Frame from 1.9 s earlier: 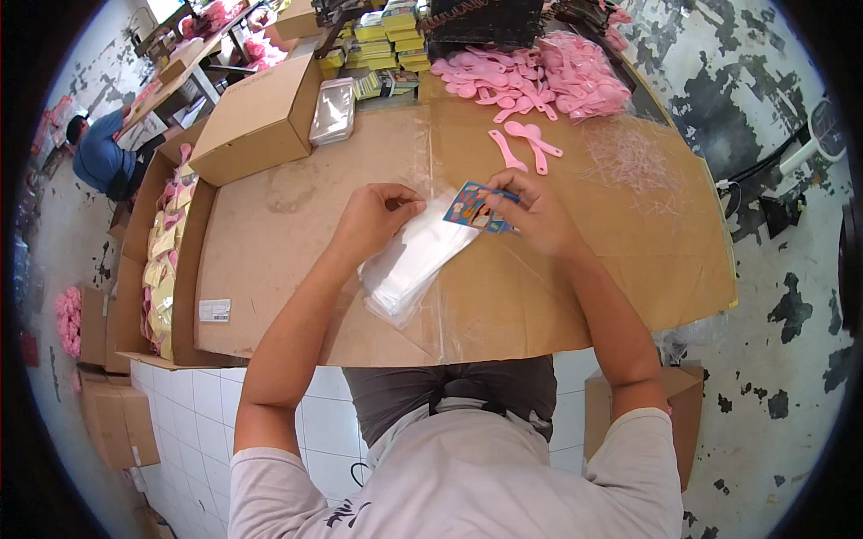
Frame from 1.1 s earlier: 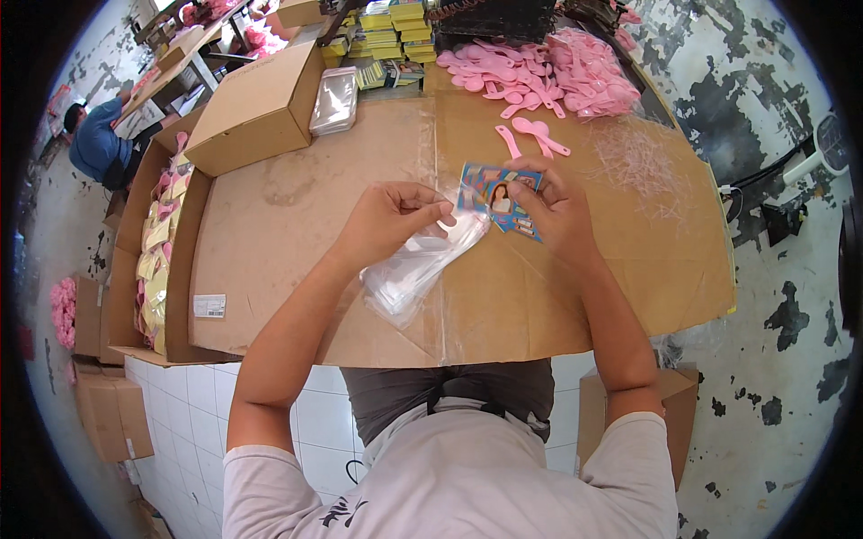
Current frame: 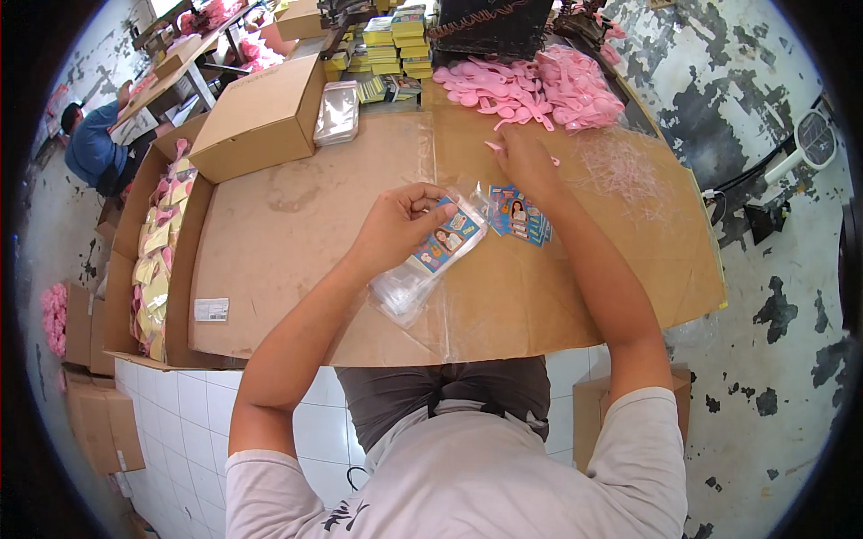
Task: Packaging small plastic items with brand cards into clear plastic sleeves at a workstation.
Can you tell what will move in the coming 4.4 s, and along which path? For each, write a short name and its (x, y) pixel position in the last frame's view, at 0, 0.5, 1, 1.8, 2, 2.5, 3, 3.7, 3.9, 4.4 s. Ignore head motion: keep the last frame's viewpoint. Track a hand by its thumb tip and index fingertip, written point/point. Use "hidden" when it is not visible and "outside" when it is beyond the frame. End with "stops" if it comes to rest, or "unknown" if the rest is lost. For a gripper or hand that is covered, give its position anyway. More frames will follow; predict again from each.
blue picture card with yellow back: (448, 236) (450, 247) (442, 250) (481, 241) (472, 257) (465, 275) (466, 259) (465, 233) (466, 235) (469, 241)
clear plastic sleeve: (442, 243) (444, 252) (438, 249) (480, 230) (471, 246) (465, 265) (467, 246) (465, 233) (466, 236) (469, 243)
pink plastic scoop: (499, 150) (484, 174) (431, 249) (475, 222) (466, 286) (450, 305) (461, 293) (463, 264) (465, 269) (469, 277)
left hand: (452, 209)/(455, 204) (454, 212)/(458, 208) (448, 203)/(462, 204) (473, 229)/(477, 186) (468, 217)/(478, 188) (466, 235)/(468, 203) (461, 216)/(466, 199) (447, 200)/(454, 190) (448, 207)/(456, 195) (443, 211)/(456, 202)
right hand: (494, 149)/(501, 137) (499, 164)/(500, 128) (499, 179)/(479, 162) (499, 193)/(497, 182) (491, 184)/(490, 171) (476, 199)/(474, 178) (636, 176)/(630, 161) (481, 207)/(473, 196) (487, 204)/(479, 198) (493, 208)/(483, 206)

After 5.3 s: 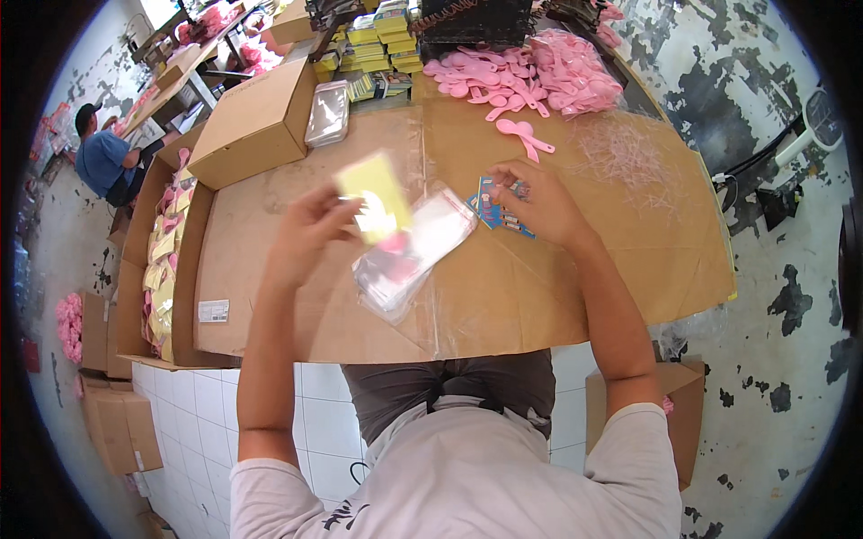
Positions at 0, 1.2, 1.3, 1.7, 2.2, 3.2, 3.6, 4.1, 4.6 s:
blue picture card with yellow back: (492, 202) (453, 225) (463, 201) (472, 191) (439, 223) (423, 225) (434, 238) (411, 252) (407, 251)
clear plastic sleeve: (421, 249) (410, 227) (413, 188) (422, 234) (436, 235) (425, 236) (436, 245) (426, 250) (433, 247)
pink plastic scoop: (523, 136) (523, 136) (523, 136) (523, 136) (523, 136) (491, 172) (455, 219) (425, 249) (442, 251)
left hand: (350, 203)/(356, 190) (414, 190)/(412, 182) (406, 179)/(404, 170) (437, 207)/(431, 178) (438, 210)/(437, 181) (436, 203)/(441, 187) (447, 219)/(454, 204) (445, 219)/(461, 199) (441, 207)/(463, 187)
right hand: (495, 196)/(490, 176) (472, 216)/(468, 205) (480, 201)/(476, 191) (498, 181)/(493, 166) (471, 201)/(466, 192) (520, 165)/(508, 162) (483, 197)/(461, 163) (483, 217)/(470, 202) (476, 198)/(471, 188)

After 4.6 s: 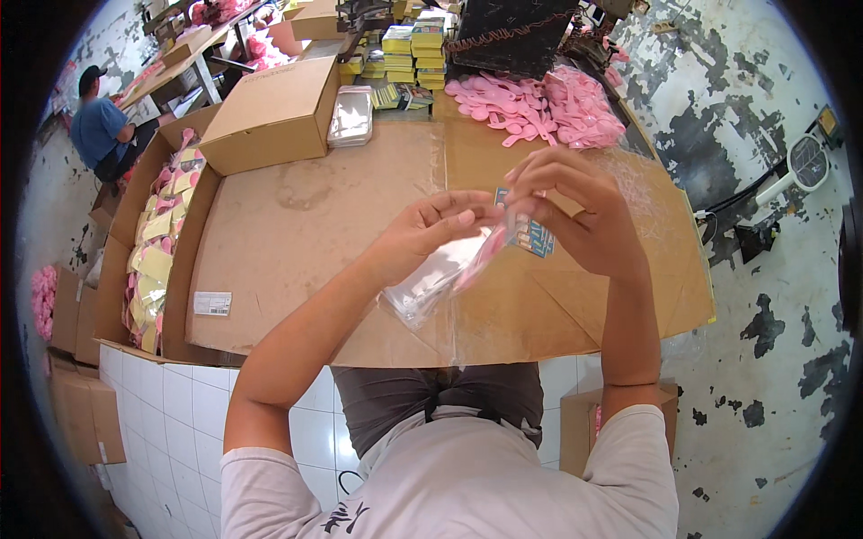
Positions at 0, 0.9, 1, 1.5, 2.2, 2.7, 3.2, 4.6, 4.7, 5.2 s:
blue picture card with yellow back: (485, 252) (476, 265) (474, 266) (462, 272) (463, 264) (469, 259) (464, 252) (473, 251) (472, 252) (471, 240)
clear plastic sleeve: (483, 253) (476, 253) (474, 254) (467, 261) (466, 252) (471, 250) (466, 245) (473, 251) (472, 252) (472, 244)
pink plastic scoop: (479, 260) (466, 300) (462, 302) (439, 300) (455, 294) (459, 289) (460, 286) (473, 282) (471, 283) (473, 274)
left hand: (472, 220)/(490, 204) (476, 218)/(484, 192) (474, 215)/(481, 187) (474, 229)/(478, 201) (464, 217)/(465, 208) (464, 214)/(463, 202) (459, 207)/(458, 197) (453, 220)/(462, 213) (452, 219)/(461, 214) (460, 218)/(464, 206)
right hand: (520, 214)/(518, 205) (507, 195)/(509, 180) (501, 202)/(504, 187) (515, 181)/(520, 172) (563, 202)/(556, 188) (627, 190)/(627, 174) (626, 189)/(626, 174) (498, 220)/(485, 219) (497, 223)/(487, 222) (490, 238)/(479, 210)

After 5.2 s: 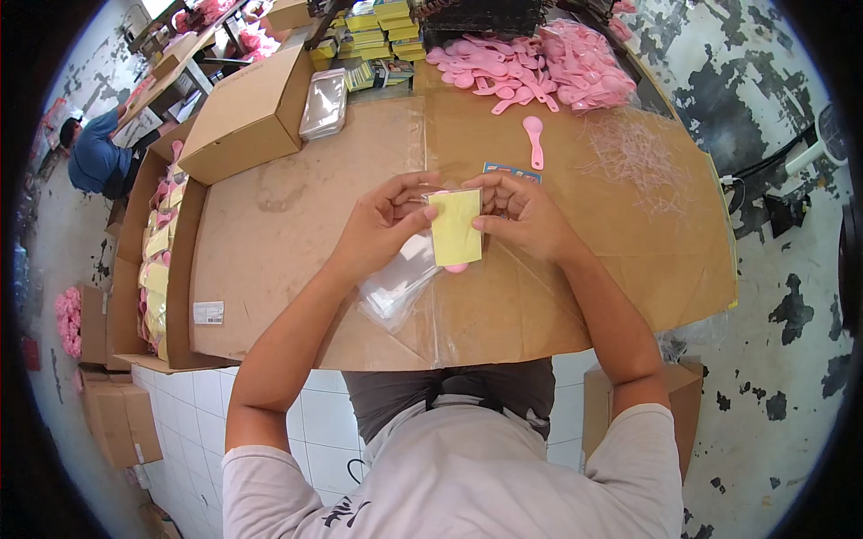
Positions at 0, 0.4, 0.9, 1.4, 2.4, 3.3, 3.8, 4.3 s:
blue picture card with yellow back: (456, 226) (275, 159) (184, 237) stops
clear plastic sleeve: (456, 230) (284, 162) (181, 236) stops
pink plastic scoop: (456, 267) (315, 174) (162, 226) stops
blue picture card with yellow back: (510, 178) (504, 194) (506, 190) (493, 182) (441, 239) (439, 253) (436, 273) (472, 249)
clear plastic sleeve: hidden (417, 255) (417, 255) (429, 238) (435, 246) (435, 255) (428, 272) (461, 245)
pink plastic scoop: (534, 141) (534, 141) (534, 141) (534, 141) (538, 141) (483, 222) (429, 278) (460, 258)
left hand: (435, 205)/(443, 190) (257, 187)/(268, 172) (420, 204)/(410, 186) (438, 202)/(435, 187) (448, 208)/(449, 185) (453, 224)/(458, 208) (458, 227)/(475, 211) (467, 237)/(477, 196)
right hand: (475, 224)/(462, 192) (521, 185)/(521, 164) (525, 195)/(527, 169) (508, 175)/(506, 162) (537, 154)/(542, 148) (496, 208)/(484, 200) (479, 236)/(467, 229) (478, 207)/(477, 196)

